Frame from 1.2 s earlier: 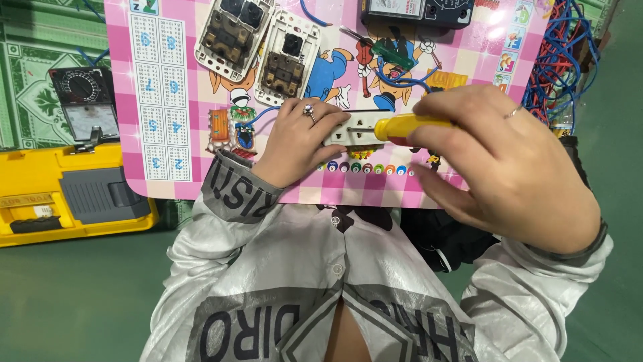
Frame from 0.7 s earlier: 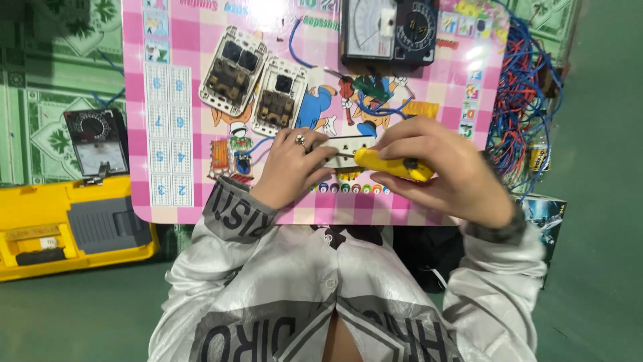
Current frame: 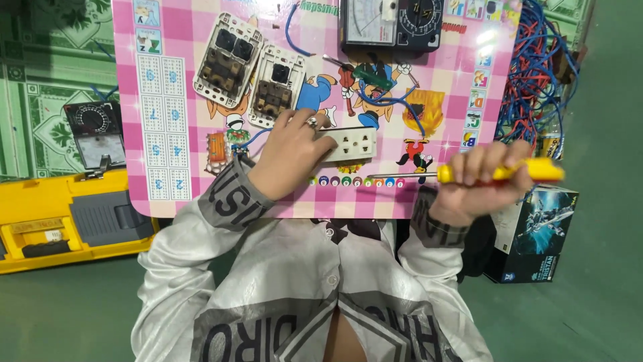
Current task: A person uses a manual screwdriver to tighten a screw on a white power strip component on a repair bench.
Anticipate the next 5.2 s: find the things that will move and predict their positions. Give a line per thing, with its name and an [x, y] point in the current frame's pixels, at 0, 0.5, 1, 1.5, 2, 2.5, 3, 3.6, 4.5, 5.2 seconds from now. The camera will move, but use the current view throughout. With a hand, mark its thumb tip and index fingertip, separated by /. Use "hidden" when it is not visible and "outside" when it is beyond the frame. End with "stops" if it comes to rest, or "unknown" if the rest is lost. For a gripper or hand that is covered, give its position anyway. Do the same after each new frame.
yellow and red screwdriver: [472, 174] [436, 153] [434, 152] [430, 153] stops
left hand: [328, 144]/[326, 146] [342, 136]/[344, 139] [344, 131]/[352, 136] [345, 140]/[342, 139] [339, 141]/[339, 136] [343, 146]/[344, 147] [346, 126]/[351, 132] [346, 134]/[345, 141] [341, 140]/[341, 139] [341, 137]/[347, 129]
right hand: [526, 166]/[511, 167] [478, 133]/[464, 137] [474, 129]/[462, 135] [471, 130]/[461, 135] stops

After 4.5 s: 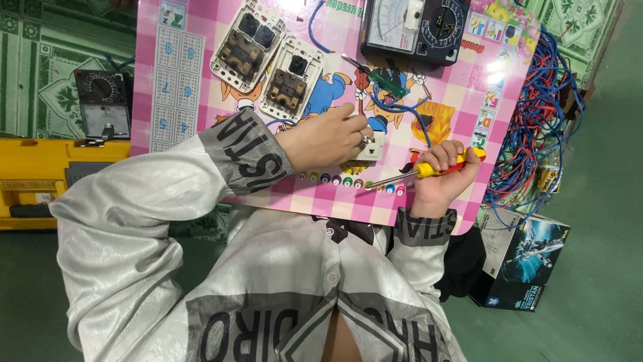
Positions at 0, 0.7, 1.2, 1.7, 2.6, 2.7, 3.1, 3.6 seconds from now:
yellow and red screwdriver: [431, 168] [431, 168] [450, 159] [430, 155] [425, 155] [425, 155] [409, 158] [391, 146]
left hand: [348, 144]/[349, 143] [349, 140]/[356, 134] [334, 164]/[339, 129] stops
right hand: [472, 150]/[461, 154] [471, 151]/[461, 154] [498, 148]/[484, 157] [468, 145]/[461, 149] [455, 144]/[454, 147] [452, 144]/[452, 147] [412, 155]/[420, 158] [369, 143]/[470, 140]

